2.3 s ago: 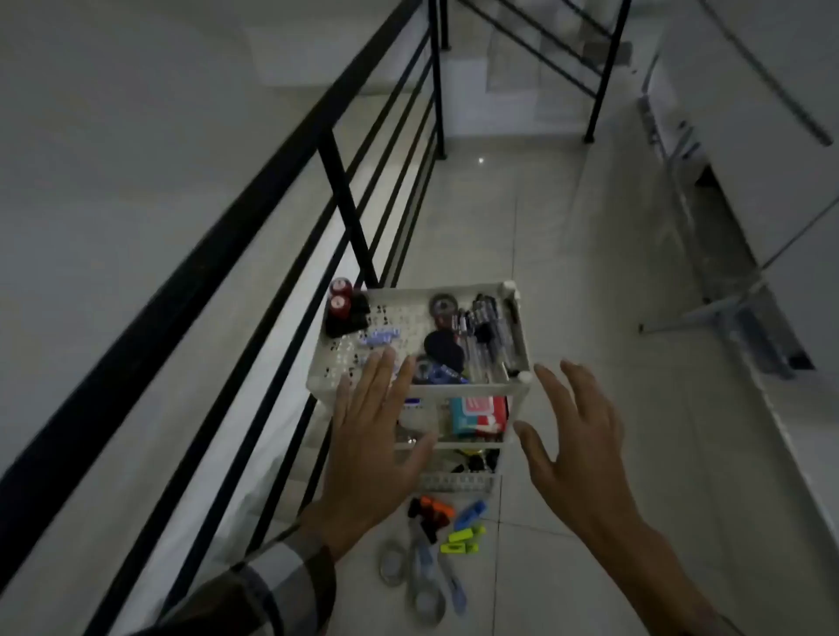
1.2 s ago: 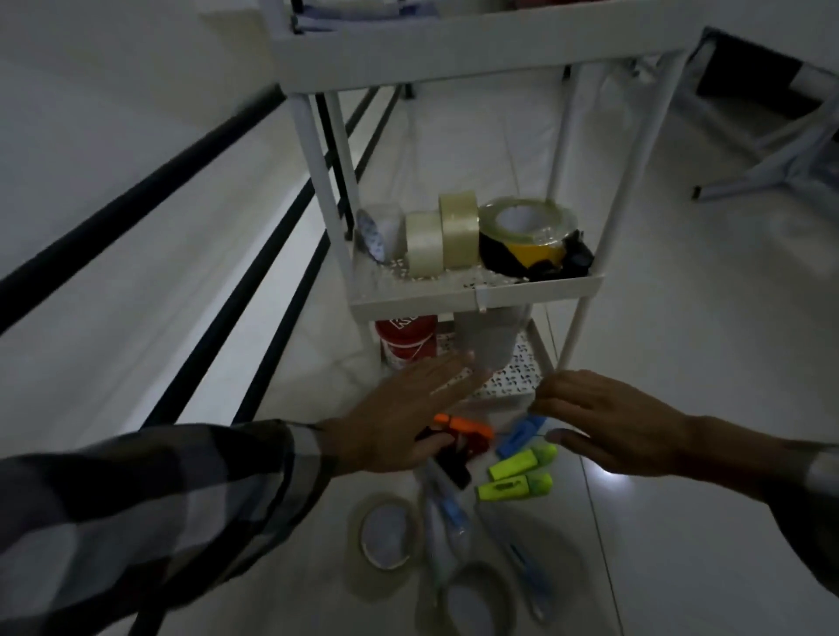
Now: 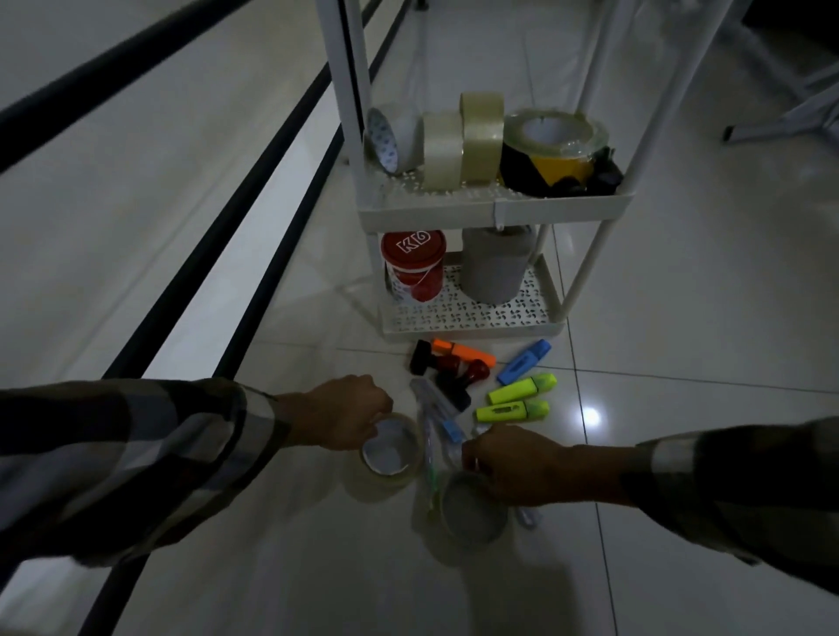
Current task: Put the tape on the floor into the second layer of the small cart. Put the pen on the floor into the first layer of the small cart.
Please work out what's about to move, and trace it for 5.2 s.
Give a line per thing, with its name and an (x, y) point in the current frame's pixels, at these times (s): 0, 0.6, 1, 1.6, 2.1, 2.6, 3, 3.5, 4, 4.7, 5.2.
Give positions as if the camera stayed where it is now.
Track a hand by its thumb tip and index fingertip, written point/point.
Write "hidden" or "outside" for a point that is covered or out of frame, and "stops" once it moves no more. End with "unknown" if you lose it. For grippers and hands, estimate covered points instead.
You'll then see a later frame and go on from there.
yellowish tape roll: (389, 449) (400, 430) (468, 323) (433, 144) (434, 176) (434, 179) (433, 180) (410, 174) stops
clear whitish tape roll: (473, 506) (470, 406) (529, 123) (486, 166) (482, 162) (472, 174) (471, 179) (487, 177) stops
wrapped green pen: (430, 469) (430, 469) (430, 469) (430, 469) (430, 469) (430, 469) (430, 469) (430, 469) (430, 469) (473, 441) (511, 337)
plastic-wrapped blue pen: (523, 513) (523, 513) (523, 513) (523, 513) (523, 513) (523, 513) (523, 513) (523, 513) (523, 513) (513, 450) (573, 361)
plastic-wrapped blue pen: (440, 416) (440, 416) (440, 416) (440, 416) (440, 416) (440, 416) (440, 416) (440, 416) (440, 416) (455, 441) (492, 350)
left hand: (375, 429)/(365, 423) (394, 410)/(392, 389) (458, 306)/(481, 266) (414, 187)/(414, 130) (429, 200)/(429, 144) (412, 201)/(417, 166) (412, 208)/(423, 156) (433, 320)/(451, 285) (430, 425)/(455, 412) (435, 437)/(436, 426) (473, 373)/(471, 353)
right hand: (479, 476)/(475, 468) (492, 380)/(482, 362) (550, 148)/(576, 90) (522, 204)/(511, 169) (512, 201)/(497, 170) (489, 184)/(479, 149) (500, 204)/(477, 172) (525, 293)/(514, 244) (536, 462)/(503, 431) (535, 490)/(512, 464) (551, 326)/(551, 324)

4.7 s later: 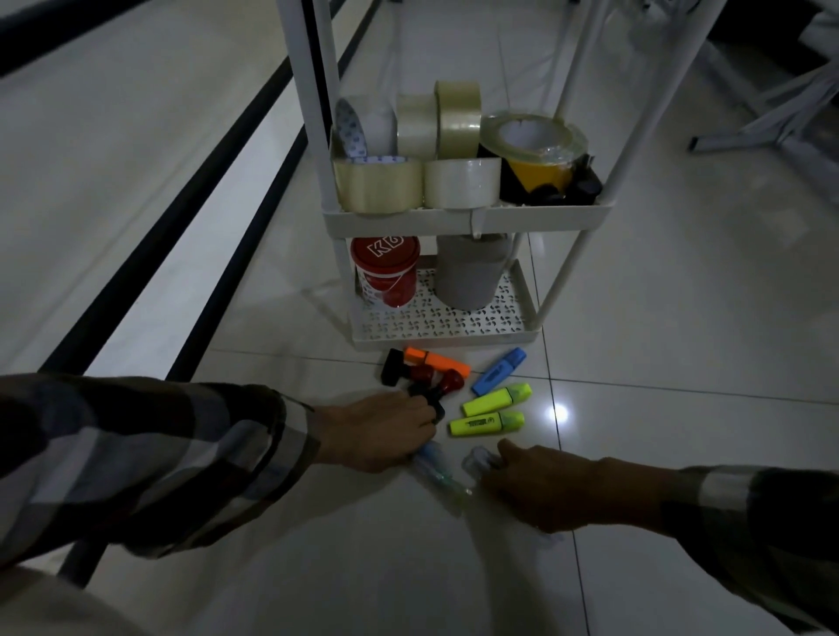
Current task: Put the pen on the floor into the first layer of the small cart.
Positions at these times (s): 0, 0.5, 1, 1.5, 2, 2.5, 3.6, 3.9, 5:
wrapped green pen: (447, 483) (491, 383) (507, 404) (524, 249) hidden hidden hidden outside outside
plastic-wrapped blue pen: (488, 467) (560, 384) (556, 388) (590, 269) hidden hidden hidden outside outside
plastic-wrapped blue pen: (427, 455) (470, 366) (478, 372) (487, 186) hidden hidden hidden hidden outside
left hand: (407, 452)/(408, 440) (447, 388)/(445, 366) (465, 390)/(459, 372) (512, 259)/(493, 280) outside unknown
right hand: (509, 507)/(486, 480) (528, 340)/(528, 337) (496, 419)/(491, 380) (481, 343)/(485, 314) (533, 135)/(600, 49) unknown

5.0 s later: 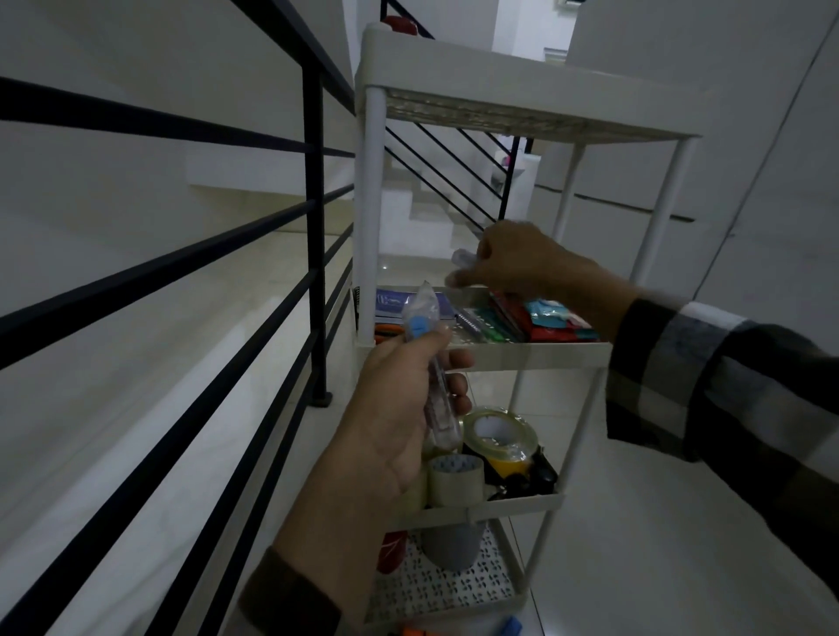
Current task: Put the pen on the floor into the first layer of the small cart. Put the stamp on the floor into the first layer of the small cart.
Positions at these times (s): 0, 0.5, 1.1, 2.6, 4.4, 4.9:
plastic-wrapped blue pen: (467, 261) (489, 292) hidden hidden (495, 323) (495, 323)
plastic-wrapped blue pen: (433, 367) (430, 370) (440, 328) (484, 318) stops
red-handled black stamp: outside outside outside outside (464, 606) (459, 412)
red-handled black stamp: outside outside outside outside outside (562, 435)
left hand: (449, 323)/(457, 329) (442, 329)/(451, 330) (434, 304)/(440, 289) (414, 337)/(431, 360) (455, 624)/(481, 601) unknown
right hand: (449, 275)/(490, 278) (497, 288)/(494, 276) (454, 345)/(450, 314) (459, 294)/(475, 288) outside/(500, 606) unknown

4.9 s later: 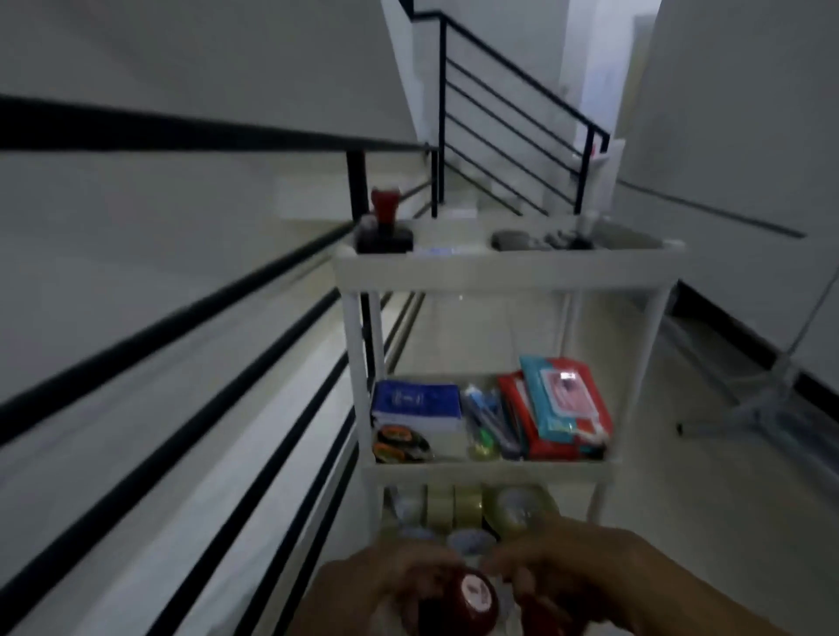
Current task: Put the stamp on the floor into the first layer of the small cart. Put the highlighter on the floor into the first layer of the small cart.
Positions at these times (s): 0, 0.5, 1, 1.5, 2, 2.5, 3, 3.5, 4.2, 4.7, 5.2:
red-handled black stamp: (396, 585) (139, 154) (169, 89) (316, 115) (378, 195) (386, 218) (385, 225) (386, 229) (370, 230) hidden hidden
red-handled black stamp: (476, 635) (432, 10) (370, 205) (379, 228) (379, 215) (380, 202) (381, 191) (381, 191) hidden hidden hidden

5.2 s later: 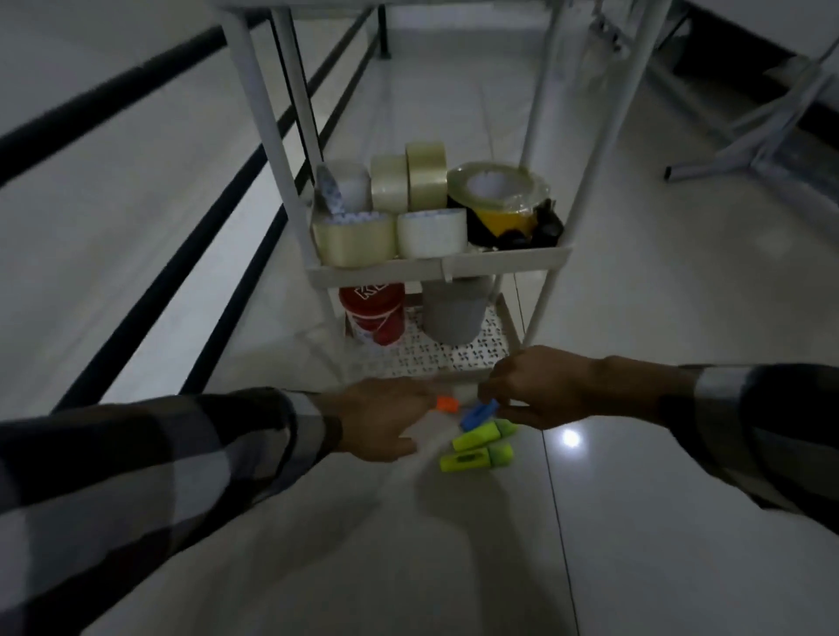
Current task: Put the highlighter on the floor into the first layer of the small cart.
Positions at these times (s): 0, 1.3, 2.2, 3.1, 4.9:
orange highlighter: (444, 404) (448, 415) (460, 402) (475, 354) hidden
blue highlighter: (478, 414) hidden (540, 473) (512, 439) hidden
yellow highlighter: (484, 434) (460, 443) (484, 442) (503, 411) hidden
yellow highlighter: (476, 459) (458, 464) (482, 425) (490, 336) hidden
left hand: (423, 439)/(444, 402) (426, 425)/(438, 414) (470, 432)/(459, 441) (491, 353)/(456, 341) unknown
right hand: (498, 407)/(489, 398) (491, 454)/(491, 431) (491, 460)/(496, 452) (467, 383)/(467, 390) unknown

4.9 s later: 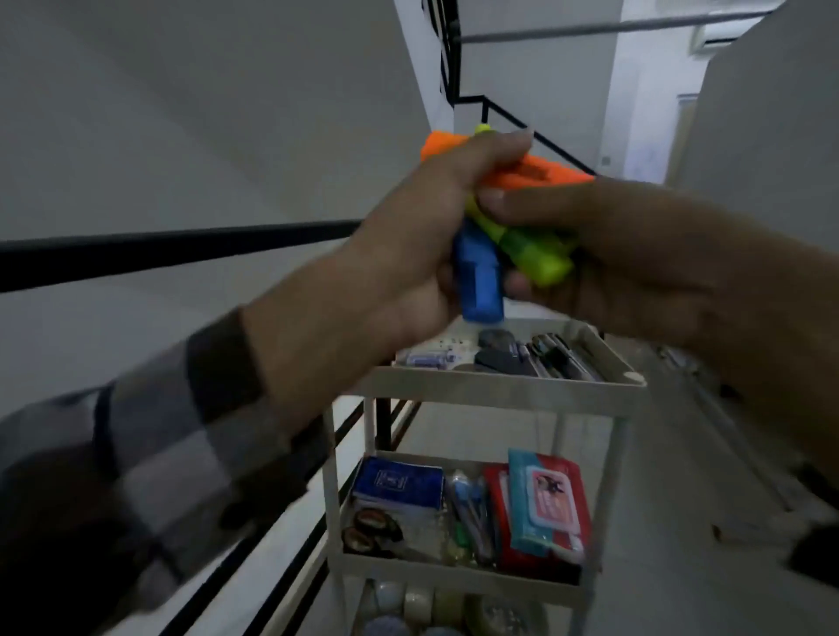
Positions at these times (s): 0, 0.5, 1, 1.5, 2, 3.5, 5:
orange highlighter: hidden hidden (396, 147) (379, 146) (418, 170) (472, 322) (467, 345)
blue highlighter: hidden hidden (416, 234) (375, 235) (413, 245) (426, 348) (428, 349)
yellow highlighter: hidden hidden (401, 190) (367, 184) (407, 202) (463, 350) (450, 348)
yellow highlighter: hidden hidden (453, 195) (419, 320) (402, 355) stops

